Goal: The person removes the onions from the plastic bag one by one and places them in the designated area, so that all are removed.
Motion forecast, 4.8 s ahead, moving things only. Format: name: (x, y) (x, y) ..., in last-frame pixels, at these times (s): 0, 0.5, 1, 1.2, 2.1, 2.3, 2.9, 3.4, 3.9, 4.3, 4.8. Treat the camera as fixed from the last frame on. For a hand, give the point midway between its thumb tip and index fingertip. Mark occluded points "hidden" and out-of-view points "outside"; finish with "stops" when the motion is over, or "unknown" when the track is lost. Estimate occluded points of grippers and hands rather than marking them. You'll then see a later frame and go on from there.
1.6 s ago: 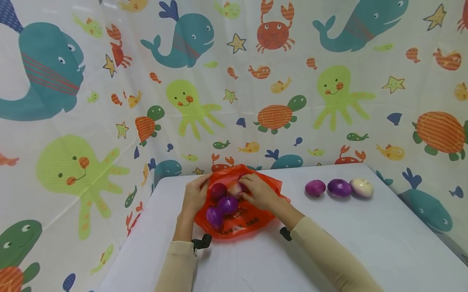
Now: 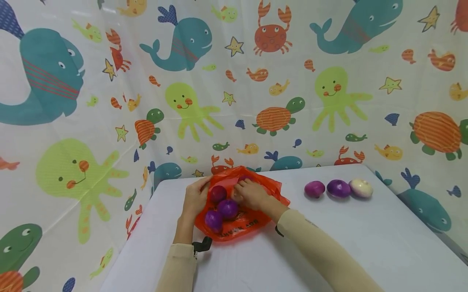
white onion: (238, 194) (239, 195) (238, 190) (241, 187) (265, 174) (272, 171) (284, 168) (295, 172) (294, 182) (292, 185) (293, 188)
right hand: (231, 195) (232, 195) (231, 191) (233, 189) (260, 174) (266, 170) (278, 168) (289, 170) (288, 179) (287, 183) (287, 185)

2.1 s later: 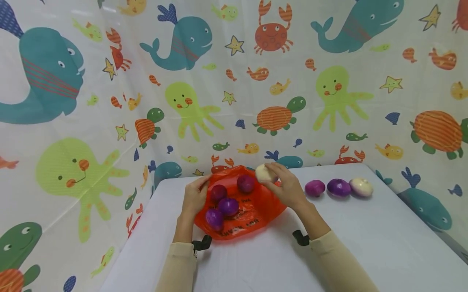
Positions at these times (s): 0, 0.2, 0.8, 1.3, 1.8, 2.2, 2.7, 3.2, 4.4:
white onion: (265, 174) (273, 170) (284, 168) (295, 171) (294, 182) (293, 184) (293, 187) (295, 190) hidden
right hand: (260, 174) (266, 169) (278, 167) (289, 169) (288, 178) (287, 182) (287, 185) (288, 187) (270, 174)

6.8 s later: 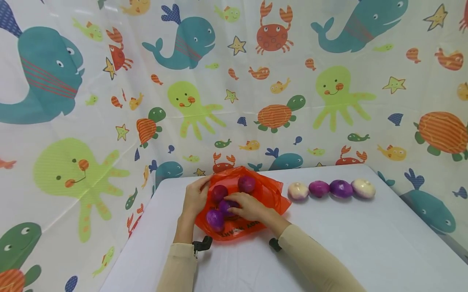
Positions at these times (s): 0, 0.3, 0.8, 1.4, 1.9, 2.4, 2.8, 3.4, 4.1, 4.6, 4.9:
deep purple onion: (229, 208) (229, 208) (230, 208) (241, 197) (252, 191) (262, 182) (278, 176) (304, 171) (322, 170) (340, 172) (352, 177)
right hand: (222, 205) (221, 209) (222, 210) (233, 197) (244, 193) (256, 184) (272, 178) (299, 173) (317, 172) (334, 174) (346, 177)

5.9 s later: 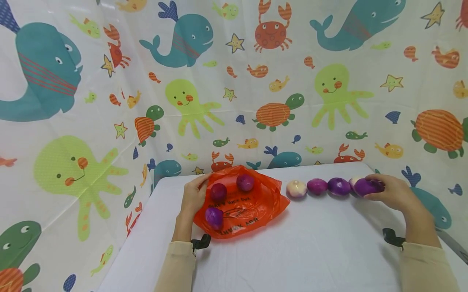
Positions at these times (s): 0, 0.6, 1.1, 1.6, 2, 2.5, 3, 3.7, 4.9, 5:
deep purple onion: (368, 187) (372, 194) (376, 200) (376, 202) stops
right hand: (362, 189) (368, 196) (371, 201) (372, 203) (373, 202) (375, 197) (343, 166) (301, 167) (258, 179) (255, 181)

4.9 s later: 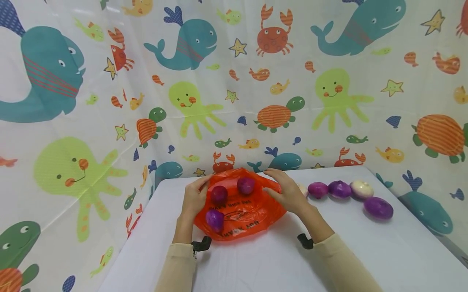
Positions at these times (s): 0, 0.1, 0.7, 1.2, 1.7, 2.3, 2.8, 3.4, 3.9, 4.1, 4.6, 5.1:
light purple onion: (246, 186) (246, 186) (246, 186) (246, 186) (245, 186) (245, 187) (243, 190) (242, 194) (242, 196) (243, 195) (247, 195) (254, 190)
right hand: (259, 182) (256, 183) (243, 191) (235, 195) (233, 195) (233, 192) (233, 194) (232, 199) (232, 198) (232, 197) (239, 197) (246, 192)

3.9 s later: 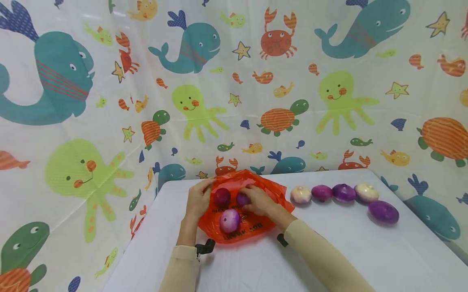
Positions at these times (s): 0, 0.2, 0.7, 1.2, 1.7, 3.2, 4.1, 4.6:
light purple onion: (245, 198) (246, 197) (251, 198) (258, 193) (262, 190) (293, 182) (318, 185) (332, 189)
right hand: (236, 200) (236, 199) (243, 199) (249, 194) (254, 192) (286, 185) (313, 185) (327, 190)

